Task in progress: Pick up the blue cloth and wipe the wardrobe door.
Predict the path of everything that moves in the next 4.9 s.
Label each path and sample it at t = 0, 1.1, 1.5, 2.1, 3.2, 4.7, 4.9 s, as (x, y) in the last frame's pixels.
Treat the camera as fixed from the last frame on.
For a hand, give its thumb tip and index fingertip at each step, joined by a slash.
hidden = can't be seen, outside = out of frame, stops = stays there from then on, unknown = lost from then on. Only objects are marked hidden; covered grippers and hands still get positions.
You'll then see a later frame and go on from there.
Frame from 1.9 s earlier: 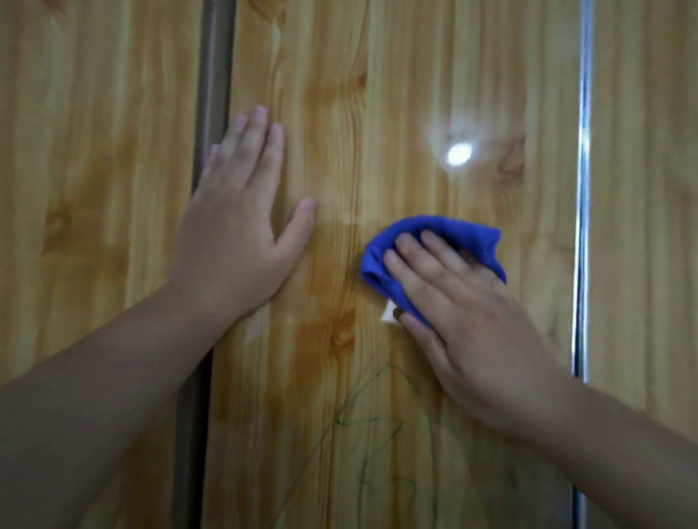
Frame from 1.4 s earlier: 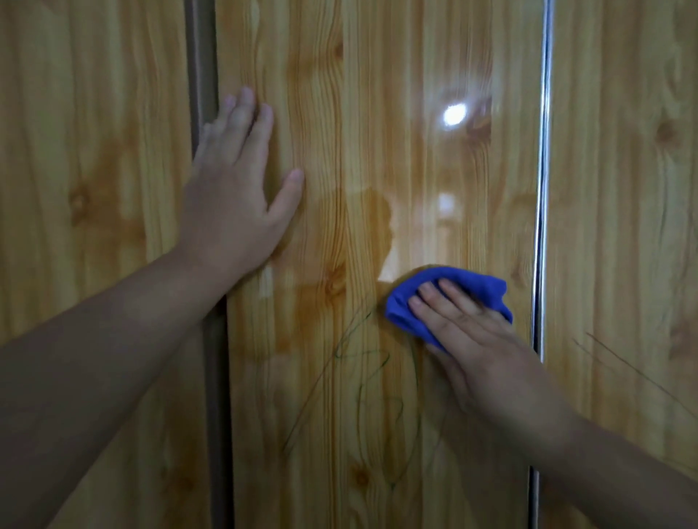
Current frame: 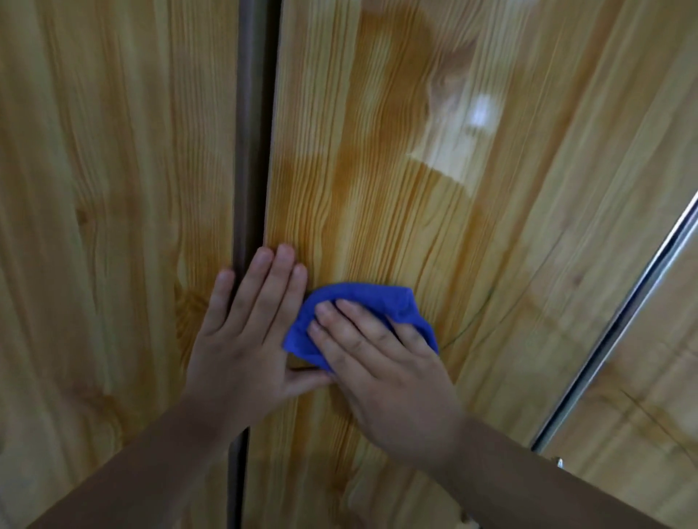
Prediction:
blue cloth: (360, 314) (385, 284) (401, 356) (524, 91) (548, 179) outside outside
left hand: (339, 349)/(290, 257) (343, 354)/(278, 255) (340, 353)/(275, 255) (339, 358)/(278, 256) (334, 348)/(278, 257) (366, 465)/(362, 411) (455, 523)/(424, 483)
right hand: (340, 367)/(319, 313) (370, 342)/(343, 290) (397, 398)/(366, 355) (512, 147)/(485, 79) (522, 230)/(502, 169) (552, 501)/(513, 490) outside

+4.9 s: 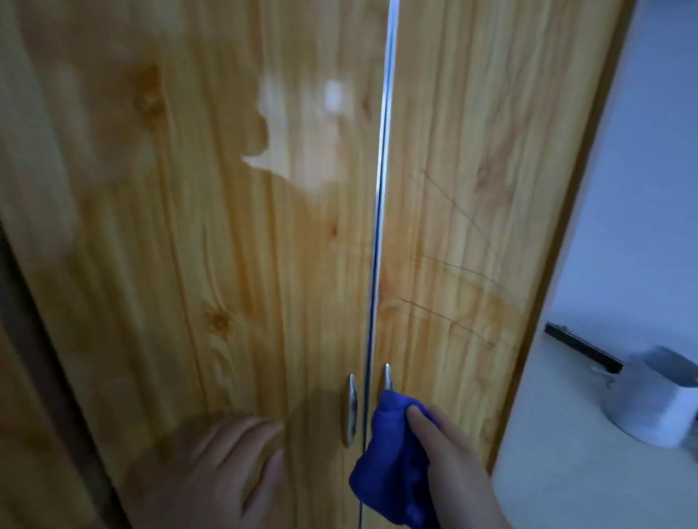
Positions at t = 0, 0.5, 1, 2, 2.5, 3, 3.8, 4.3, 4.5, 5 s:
blue cloth: (395, 460) (571, 356) (578, 240) outside (542, 78) (545, 64) (505, 139) (502, 74) outside (523, 61)
left hand: (280, 439)/(274, 426) (468, 362)/(433, 387) (433, 300)/(398, 292) (440, 93)/(432, 43) (446, 89)/(433, 40) (451, 88)/(431, 42) (438, 88)/(432, 38) (431, 81)/(435, 36) stops
right hand: (404, 409)/(387, 416) (558, 333)/(561, 324) (580, 207)/(580, 204) outside (506, 97)/(512, 49) (518, 101)/(513, 41) (480, 126)/(459, 115) (495, 112)/(479, 74) outside unknown

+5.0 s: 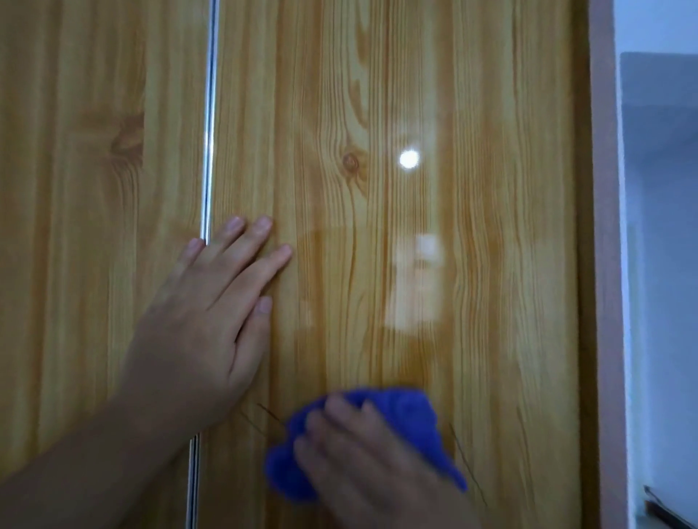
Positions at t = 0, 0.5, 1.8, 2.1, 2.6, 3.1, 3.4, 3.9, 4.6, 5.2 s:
blue cloth: (408, 263) (407, 381) (322, 431) (285, 432) outside (286, 405) outside outside (383, 407) outside
left hand: (263, 296)/(278, 246) (267, 293)/(276, 244) outside/(176, 494) outside/(174, 499) outside/(172, 499) outside/(164, 505) outside/(155, 508) outside/(172, 500) outside/(162, 512) outside/(161, 505)

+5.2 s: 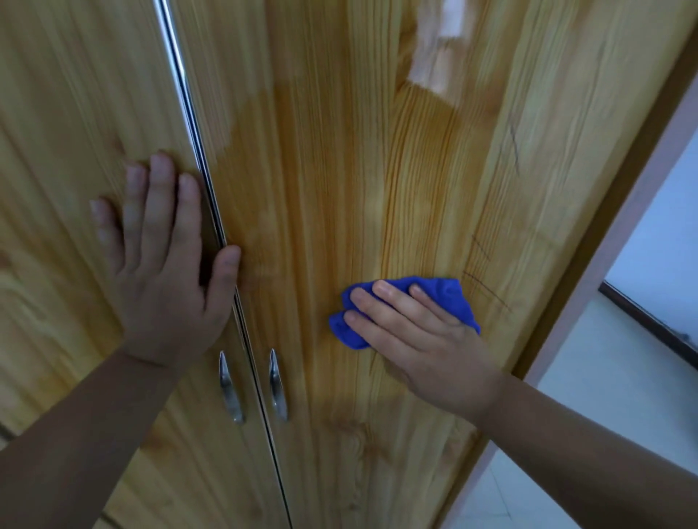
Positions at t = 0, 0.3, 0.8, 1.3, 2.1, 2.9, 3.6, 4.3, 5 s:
blue cloth: (406, 308) (498, 225) (511, 153) (443, 356) (470, 182) (478, 194) (412, 338) (529, 87) (427, 382)
left hand: (221, 237)/(169, 172) (315, 255)/(295, 184) (360, 234)/(363, 168) (356, 238)/(360, 170) (352, 230)/(361, 168) stops
right hand: (392, 326)/(353, 301) (455, 232)/(437, 208) (484, 179)/(465, 133) (428, 369)/(404, 345) (448, 202)/(423, 168) (451, 219)/(422, 188) (388, 351)/(367, 329) (511, 117)/(481, 76) (416, 402)/(388, 379)

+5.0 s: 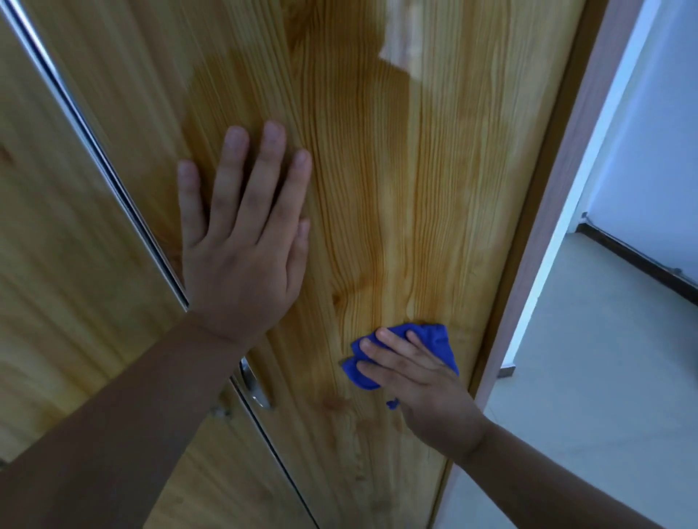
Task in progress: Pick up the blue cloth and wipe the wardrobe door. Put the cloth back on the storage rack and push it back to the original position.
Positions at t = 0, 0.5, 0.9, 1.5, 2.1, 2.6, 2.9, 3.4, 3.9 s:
blue cloth: (401, 353) (394, 407) outside outside outside outside outside outside outside
left hand: (290, 212)/(283, 145) (313, 385)/(321, 372) outside outside outside outside outside outside outside
right hand: (393, 374)/(361, 356) (407, 379)/(386, 350) outside outside outside outside outside outside outside

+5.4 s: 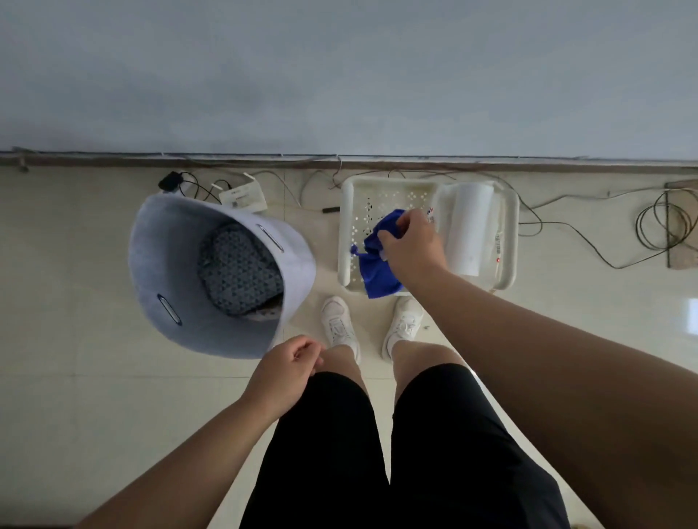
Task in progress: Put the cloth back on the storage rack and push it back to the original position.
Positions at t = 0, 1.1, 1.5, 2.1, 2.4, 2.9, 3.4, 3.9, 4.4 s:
blue cloth: (382, 255) (386, 255) (384, 303) (411, 478) outside outside outside outside outside
white three-tier wheeled storage rack: (428, 236) (403, 247) (411, 272) (398, 337) (381, 410) outside outside outside outside
left hand: (317, 346)/(324, 359) (354, 247)/(353, 237) (343, 303)/(337, 285) (359, 498)/(342, 482) outside outside outside outside outside
right hand: (386, 231)/(397, 227) (502, 249)/(501, 248) (536, 273)/(534, 269) (542, 342)/(539, 339) (462, 470)/(459, 465) outside outside outside outside

